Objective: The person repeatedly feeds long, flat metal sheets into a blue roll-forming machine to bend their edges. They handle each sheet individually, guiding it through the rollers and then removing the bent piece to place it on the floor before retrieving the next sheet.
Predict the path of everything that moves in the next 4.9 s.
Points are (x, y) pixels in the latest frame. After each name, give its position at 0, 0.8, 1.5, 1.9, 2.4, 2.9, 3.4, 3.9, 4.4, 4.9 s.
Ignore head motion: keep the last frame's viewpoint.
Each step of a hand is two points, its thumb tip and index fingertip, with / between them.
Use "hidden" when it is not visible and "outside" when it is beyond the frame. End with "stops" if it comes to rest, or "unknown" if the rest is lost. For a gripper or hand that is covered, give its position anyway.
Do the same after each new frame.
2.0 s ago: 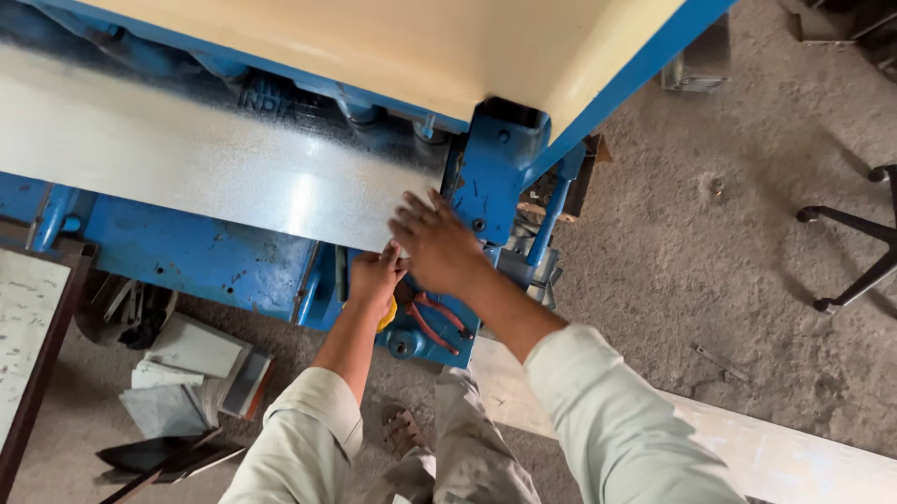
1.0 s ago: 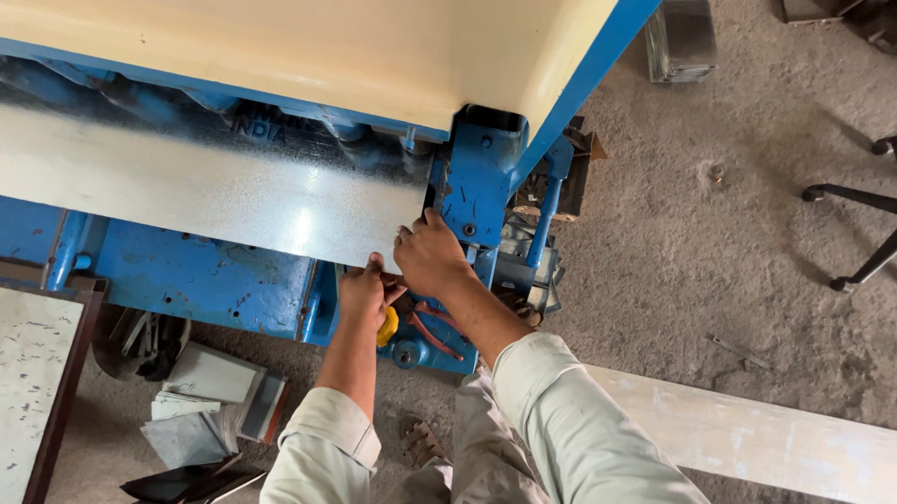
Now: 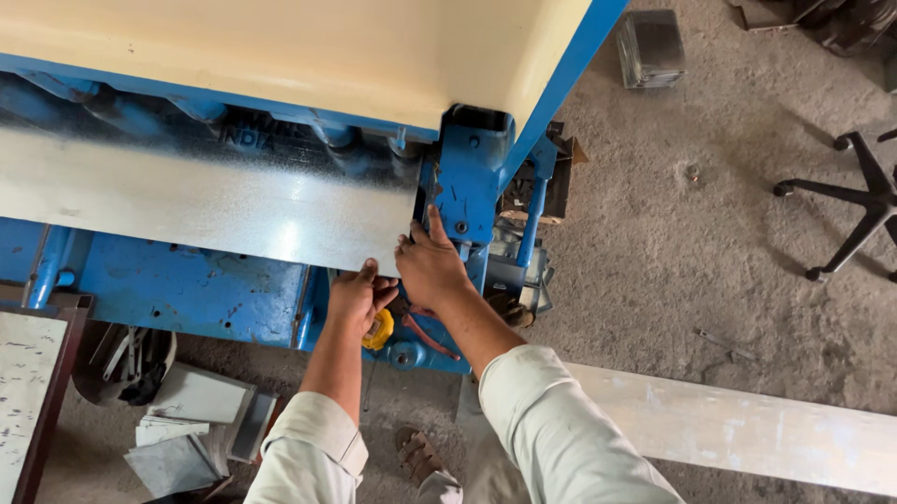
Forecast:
long galvanized metal sheet with printed logo: (210, 185) (204, 180) (176, 175) (185, 181) (191, 184) (194, 185) (204, 181) (220, 192) (216, 187) (205, 188)

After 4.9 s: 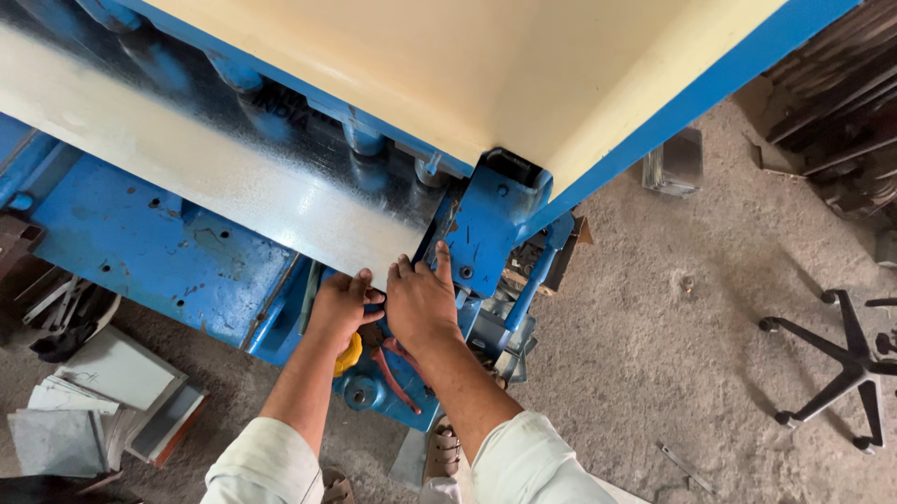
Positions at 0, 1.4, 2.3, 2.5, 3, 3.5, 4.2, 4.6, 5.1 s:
long galvanized metal sheet with printed logo: (217, 157) (220, 151) (220, 149) (219, 148) (217, 148) (218, 148) (212, 142) (214, 147) (153, 135)
left hand: (366, 273)/(375, 287) (366, 270)/(375, 285) (368, 271)/(374, 289) (369, 271)/(376, 289) (368, 271)/(376, 290) (368, 270)/(374, 289) (366, 275)/(372, 292) (367, 274)/(374, 282) (351, 292)/(359, 294)
right hand: (402, 292)/(399, 264) (400, 292)/(399, 262) (402, 293)/(401, 263) (402, 294)/(400, 263) (404, 294)/(401, 264) (404, 293)/(401, 265) (394, 301)/(397, 268) (385, 301)/(391, 268) (391, 286)/(396, 257)

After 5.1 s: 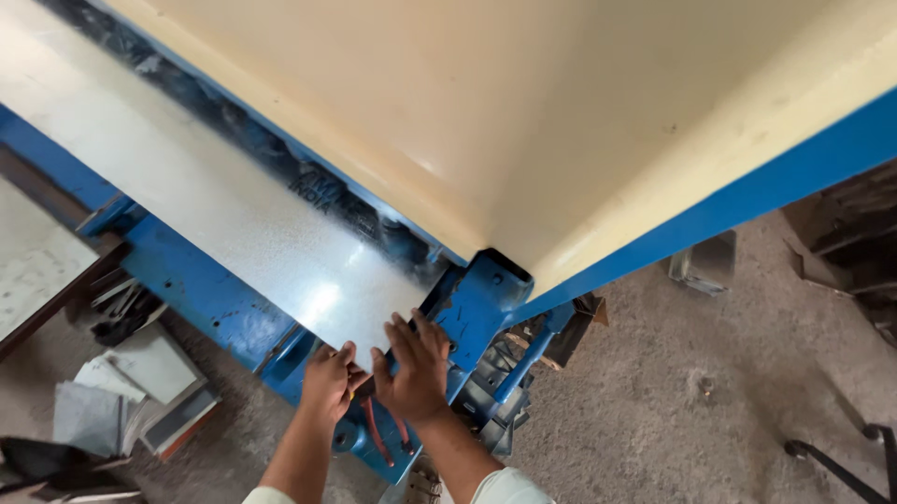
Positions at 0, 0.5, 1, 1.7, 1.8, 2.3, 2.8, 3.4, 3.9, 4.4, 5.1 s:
long galvanized metal sheet with printed logo: (217, 196) (141, 226) (64, 319) (38, 394) (42, 405) (206, 487) outside outside outside outside outside
left hand: (350, 342)/(358, 344) (294, 390)/(306, 392) outside/(231, 493) outside outside outside outside outside outside outside outside
right hand: (377, 350)/(388, 325) (392, 358)/(394, 355) outside/(258, 496) outside outside outside outside outside outside outside outside

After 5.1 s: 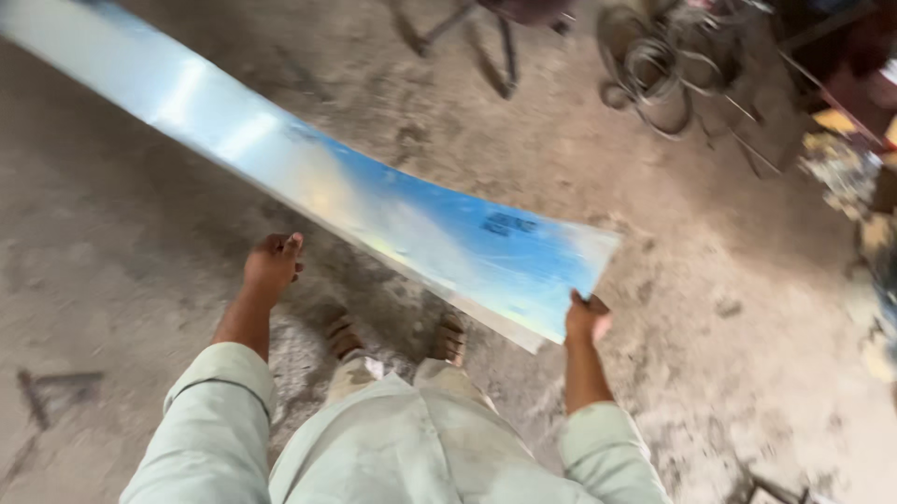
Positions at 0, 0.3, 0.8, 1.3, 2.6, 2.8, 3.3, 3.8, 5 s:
long galvanized metal sheet with printed logo: (315, 175) outside stops
left hand: (297, 240)/(297, 248) (352, 269)/(342, 265) (305, 305)/(294, 302) (278, 318)/(276, 322) outside outside outside outside outside
right hand: (572, 289)/(579, 311) (567, 321)/(564, 319) (618, 364)/(619, 365) (508, 198)/(507, 190) outside outside unknown

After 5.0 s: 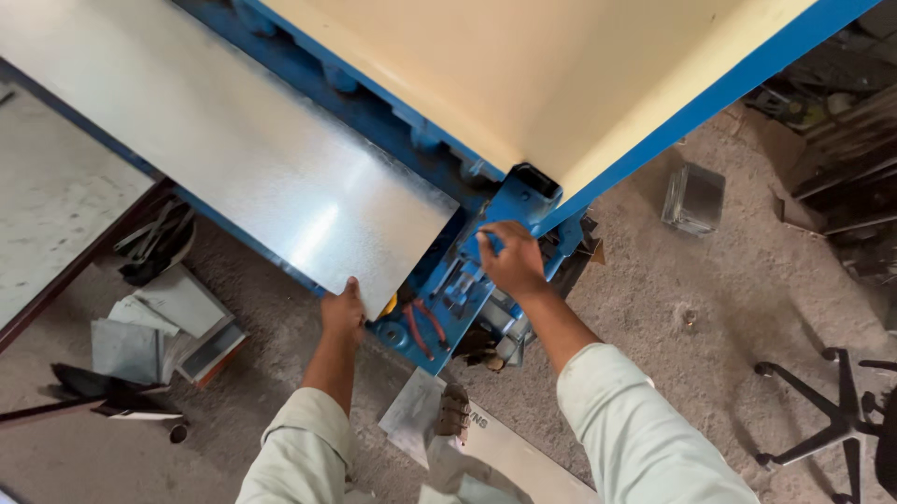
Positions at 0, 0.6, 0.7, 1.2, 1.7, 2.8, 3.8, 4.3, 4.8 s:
long plain galvanized metal sheet: (231, 147) (340, 124) (340, 127) (323, 123) (338, 131) (301, 107) (345, 125) (341, 144) (342, 143)
left hand: (352, 276)/(354, 285) (387, 238)/(384, 241) (389, 237)/(386, 241) (401, 233)/(394, 230) (397, 235)/(394, 235) (397, 240)/(395, 253) (398, 240)/(400, 252) stops
right hand: (481, 233)/(483, 228) (471, 226)/(478, 226) (471, 227)/(477, 226) (471, 224)/(477, 222) (477, 218)/(482, 219) (475, 212)/(494, 225) (509, 212)/(519, 231) stops

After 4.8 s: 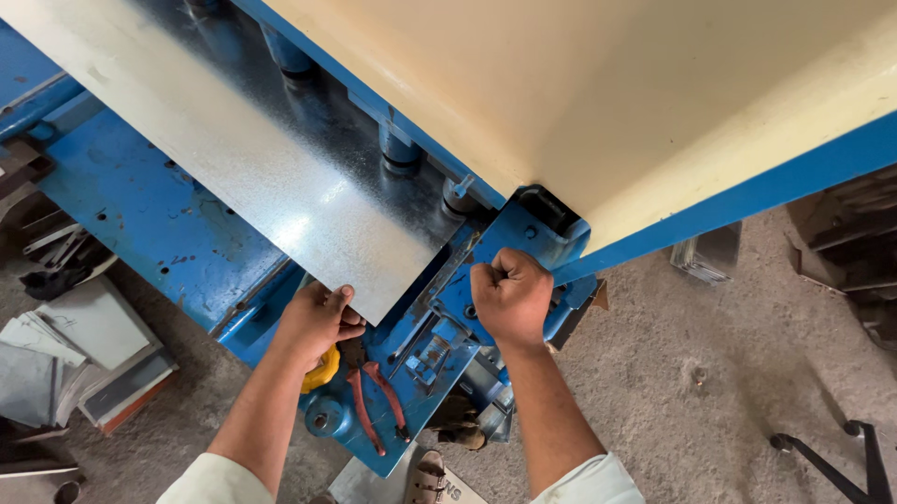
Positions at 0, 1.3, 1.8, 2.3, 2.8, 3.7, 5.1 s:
long plain galvanized metal sheet: (238, 147) (247, 146) (245, 145) (248, 134) (251, 138) (275, 135) (254, 132)
left hand: (346, 287)/(353, 301) (346, 287)/(350, 298) (360, 284)/(350, 269) (371, 275)/(367, 263) (365, 279)/(361, 263) (367, 271)/(363, 261) (364, 277)/(359, 273)

